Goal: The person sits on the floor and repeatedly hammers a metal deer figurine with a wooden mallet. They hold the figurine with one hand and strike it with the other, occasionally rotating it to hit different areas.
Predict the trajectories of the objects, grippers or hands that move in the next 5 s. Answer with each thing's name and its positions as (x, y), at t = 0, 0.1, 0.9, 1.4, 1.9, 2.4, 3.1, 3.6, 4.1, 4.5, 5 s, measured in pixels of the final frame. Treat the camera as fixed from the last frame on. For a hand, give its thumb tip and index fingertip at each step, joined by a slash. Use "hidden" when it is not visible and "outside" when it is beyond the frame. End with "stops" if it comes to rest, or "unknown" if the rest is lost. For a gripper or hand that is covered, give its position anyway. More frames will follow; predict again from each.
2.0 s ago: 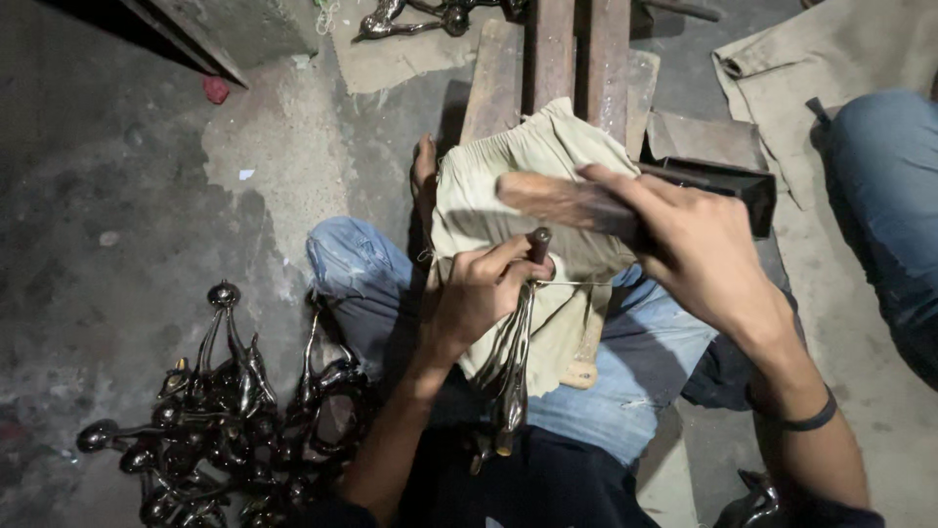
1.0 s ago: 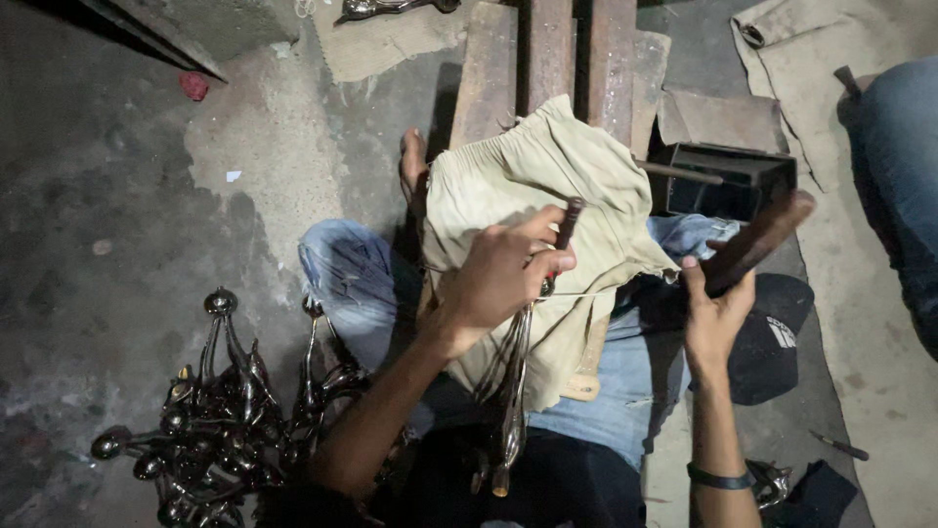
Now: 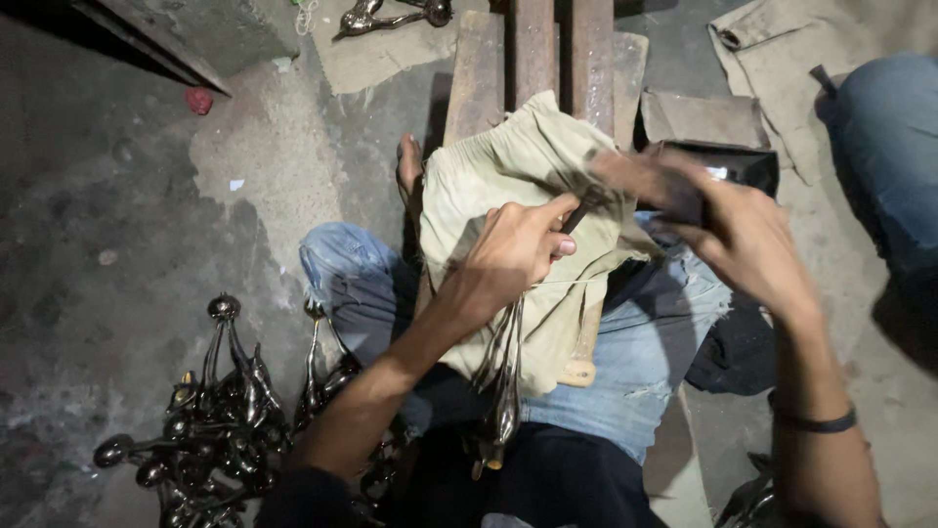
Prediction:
wooden mallet stick: (667, 188) (682, 178) (679, 160) (699, 148) (712, 121) (645, 162) (640, 168) (620, 151) (587, 119) (589, 79) (610, 147)
metal chisel with red band: (575, 217) (577, 215) (574, 216) (559, 229) (540, 218) (556, 210) (549, 213) (525, 228) (498, 215) (517, 208) (533, 207)
left hand: (572, 237)/(579, 197) (570, 237)/(580, 203) (567, 238)/(580, 203) (548, 248)/(558, 222) (537, 233)/(537, 214) (551, 230)/(553, 194) (540, 231)/(556, 206) (522, 239)/(525, 229) (512, 228)/(506, 219) (526, 225)/(524, 218) (526, 222)/(537, 187)
right hand: (673, 220)/(680, 151) (664, 234)/(665, 160) (655, 228)/(658, 171) (692, 205)/(703, 133) (674, 175)/(709, 106) (658, 206)/(653, 146) (651, 195)/(637, 135) (648, 187)/(602, 128) (587, 169)/(585, 84) (596, 132)/(595, 52) (625, 180)/(609, 114)

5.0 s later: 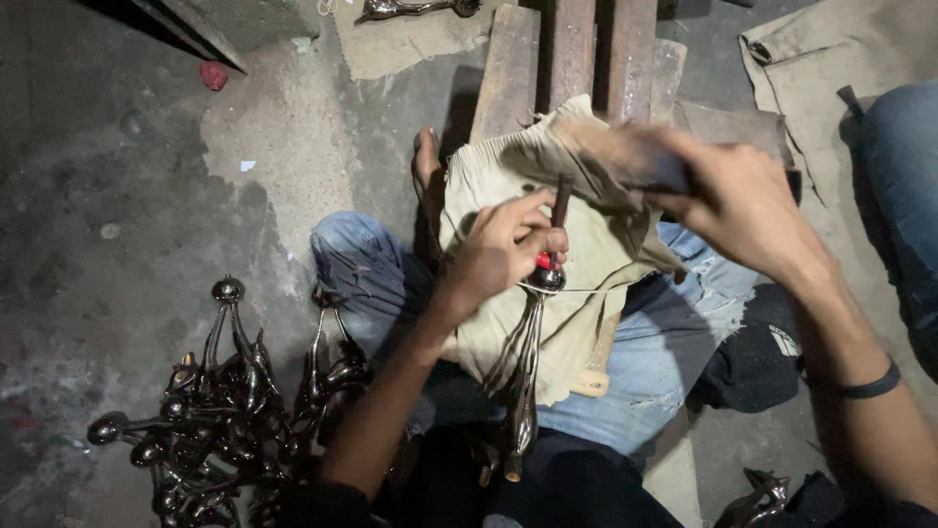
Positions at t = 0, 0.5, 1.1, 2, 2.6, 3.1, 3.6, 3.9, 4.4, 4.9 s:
wooden mallet stick: (645, 158) (672, 146) (594, 140) (562, 102) (623, 127) (615, 72) (564, 134) (558, 142) (571, 288) (602, 371)
metal chisel with red band: (560, 214) (570, 212) (529, 223) (509, 217) (539, 208) (538, 209) (515, 219) (506, 226) (471, 275) (463, 253)
metal deer figurine on a ball: (522, 396) (522, 396) (522, 396) (522, 396) (522, 396) (522, 396) (522, 396) (522, 396) (522, 396) (536, 410)
left hand: (553, 229)/(566, 194) (567, 235)/(580, 215) (537, 238)/(538, 236) (526, 230)/(523, 229) (546, 230)/(548, 219) (547, 230)/(551, 221) (526, 233)/(528, 230) (522, 238)/(519, 240) (493, 280)/(493, 274) (483, 264)/(478, 249)
right hand: (657, 194)/(647, 125) (657, 190)/(661, 125) (643, 157)/(591, 93) (604, 147)/(563, 100) (646, 174)/(628, 119) (619, 148)/(608, 89) (600, 171)/(549, 105) (609, 136)/(550, 87) (554, 335)/(545, 296) (579, 411)/(573, 357)

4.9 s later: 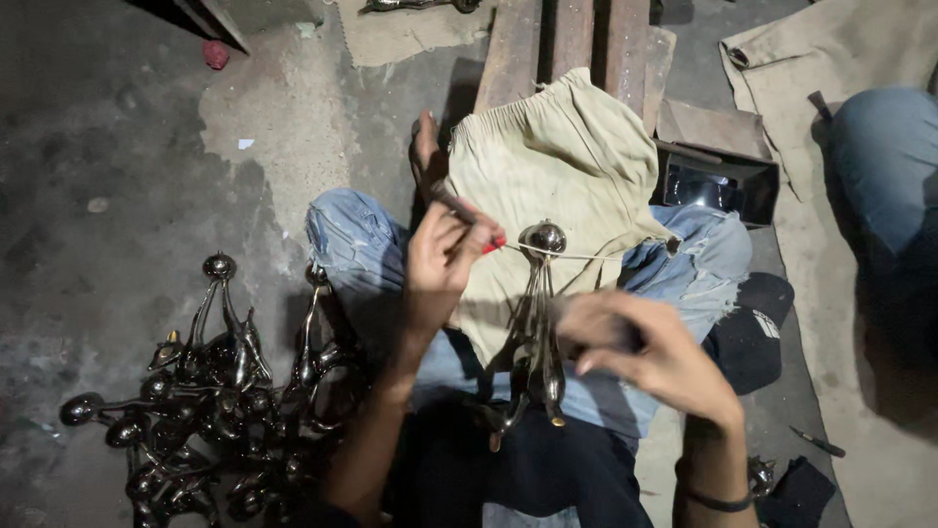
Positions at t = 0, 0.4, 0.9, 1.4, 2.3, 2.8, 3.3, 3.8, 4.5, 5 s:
wooden mallet stick: (601, 326) (762, 286) (731, 224) (706, 218) (721, 204) (671, 148) (616, 124) (684, 107) (675, 137) (620, 170)
metal chisel with red band: (466, 214) (557, 204) (591, 217) (604, 226) (595, 209) (565, 207) (534, 209) (552, 217) (538, 197) (549, 211)
left hand: (486, 224)/(481, 211) (556, 225)/(556, 212) (555, 229)/(588, 206) (560, 235)/(603, 218) (574, 219)/(590, 212) (550, 218)/(561, 199) (537, 219)/(540, 218) (539, 229)/(547, 223) (541, 218)/(546, 209) (530, 214)/(530, 196)
right hand: (578, 366)/(573, 313) (687, 265)/(715, 265) (699, 245)/(728, 232) (698, 259)/(725, 187) (689, 238)/(716, 182) (685, 186)/(670, 115) (656, 155)/(631, 96) (695, 178)/(655, 116) (671, 174)/(663, 108) (662, 181)/(648, 125)

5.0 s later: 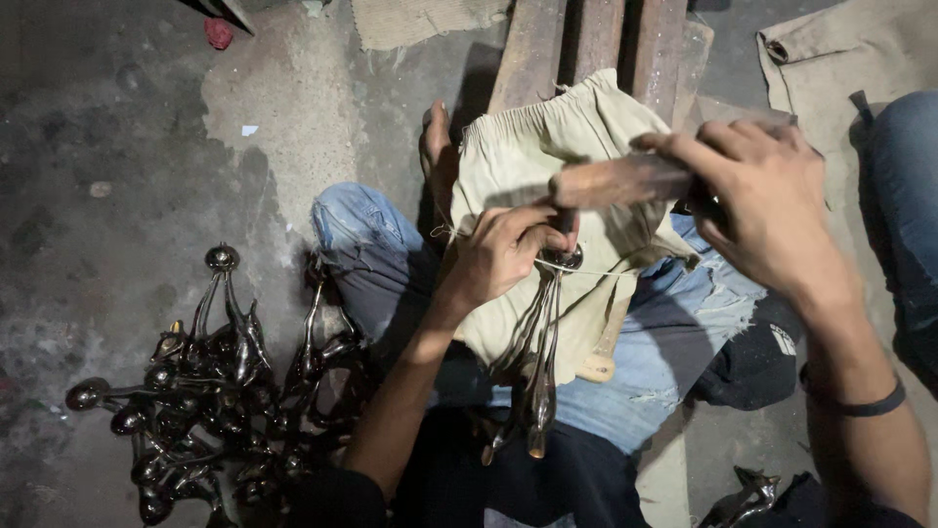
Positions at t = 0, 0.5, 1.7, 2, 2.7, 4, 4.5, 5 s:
wooden mallet stick: (645, 180) (638, 136) (588, 163) (624, 160) (742, 210) (702, 394) (737, 307) (750, 307)
metal chisel with red band: (566, 221) (542, 214) (526, 224) (564, 223) (549, 235) (488, 271) (592, 233) (528, 247)
metal deer figurine on a ball: (533, 384) (533, 384) (533, 384) (533, 384) (533, 384) (569, 376) (569, 386) (569, 386)
left hand: (545, 224)/(546, 205) (549, 229)/(556, 230) (539, 231)/(537, 231) (557, 236)/(564, 232) (541, 241)/(559, 233) (508, 289)/(508, 279) (592, 258)/(603, 234) (524, 277)/(540, 251)
right hand: (690, 194)/(680, 134) (658, 161)/(638, 98) (651, 144)/(575, 118) (688, 190)/(631, 115) (738, 254)/(752, 176) (633, 421)/(656, 377) (691, 325)/(723, 330) (695, 331)/(715, 328)

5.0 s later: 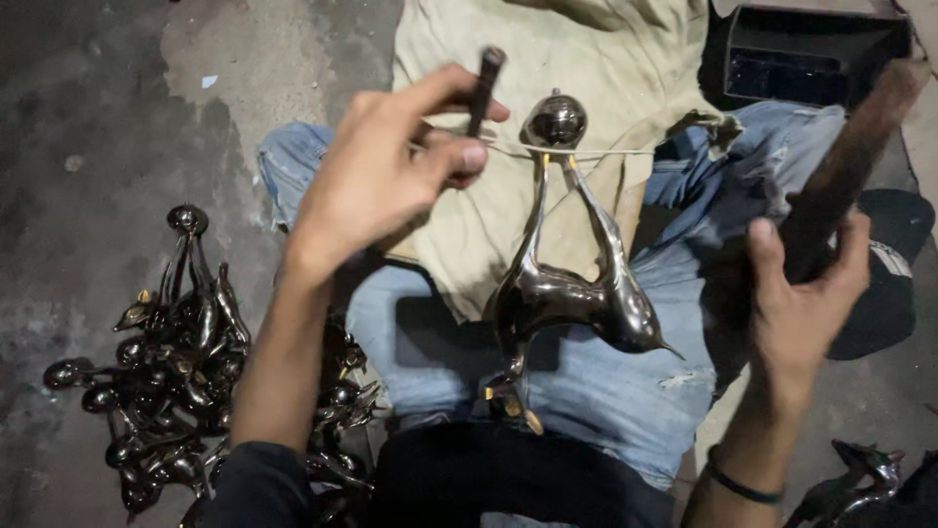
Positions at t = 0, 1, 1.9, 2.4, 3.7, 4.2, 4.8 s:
wooden mallet stick: (838, 176) (803, 291) (690, 209) (725, 206) (749, 206) (768, 212) (756, 240)
metal chisel with red band: (482, 100) (493, 112) (594, 72) (645, 95) (512, 41) (514, 182) (504, 145)
metal deer figurine on a ball: (564, 298) (564, 298) (564, 298) (564, 298) (547, 286) (545, 295) (545, 294)
left hand: (484, 147)/(502, 107) (488, 146)/(506, 117) (579, 90)/(599, 61) (623, 123)/(668, 74) (502, 83)/(526, 25) (472, 193)/(516, 165) (453, 187)/(514, 119)
right hand: (754, 227)/(786, 220) (717, 303)/(780, 277) (662, 265)/(724, 213) (685, 269)/(743, 224) (628, 377)/(656, 283) (619, 369)/(666, 281) (624, 389)/(659, 283)

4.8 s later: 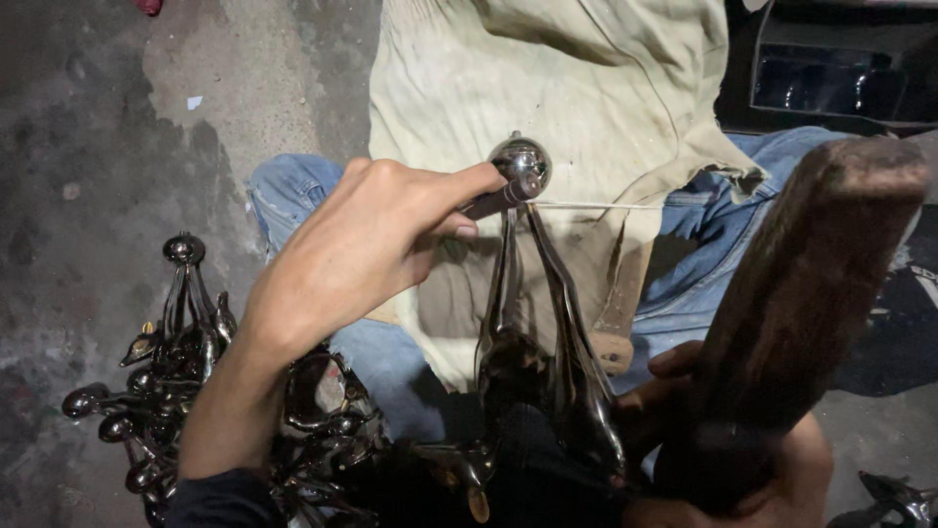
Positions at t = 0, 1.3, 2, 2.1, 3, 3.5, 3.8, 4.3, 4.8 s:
wooden mallet stick: (784, 323) (691, 242) (881, 206) (883, 194) (844, 189) (823, 154) (823, 146) (843, 181) (753, 171)
metal chisel with red band: (495, 201) (555, 94) (622, 132) (624, 119) (491, 41) (584, 99) (590, 100) (603, 150) (610, 141)
metal deer figurine on a ball: (539, 381) (502, 367) (557, 314) stops
left hand: (442, 245)/(505, 174) (518, 160)/(527, 72) (511, 147)/(590, 113) (548, 160)/(606, 120) (507, 86)/(519, 31) (499, 97)/(593, 74) (538, 88)/(600, 63) (488, 149)/(585, 119) (540, 176)/(589, 112)
right hand: (627, 483)/(670, 359) (640, 392)/(630, 302) (821, 190)/(837, 235) (821, 182)/(841, 221) (781, 251)/(823, 214) (753, 213)/(818, 149) (749, 180)/(766, 169) (796, 215)/(792, 196) (762, 220)/(807, 164)

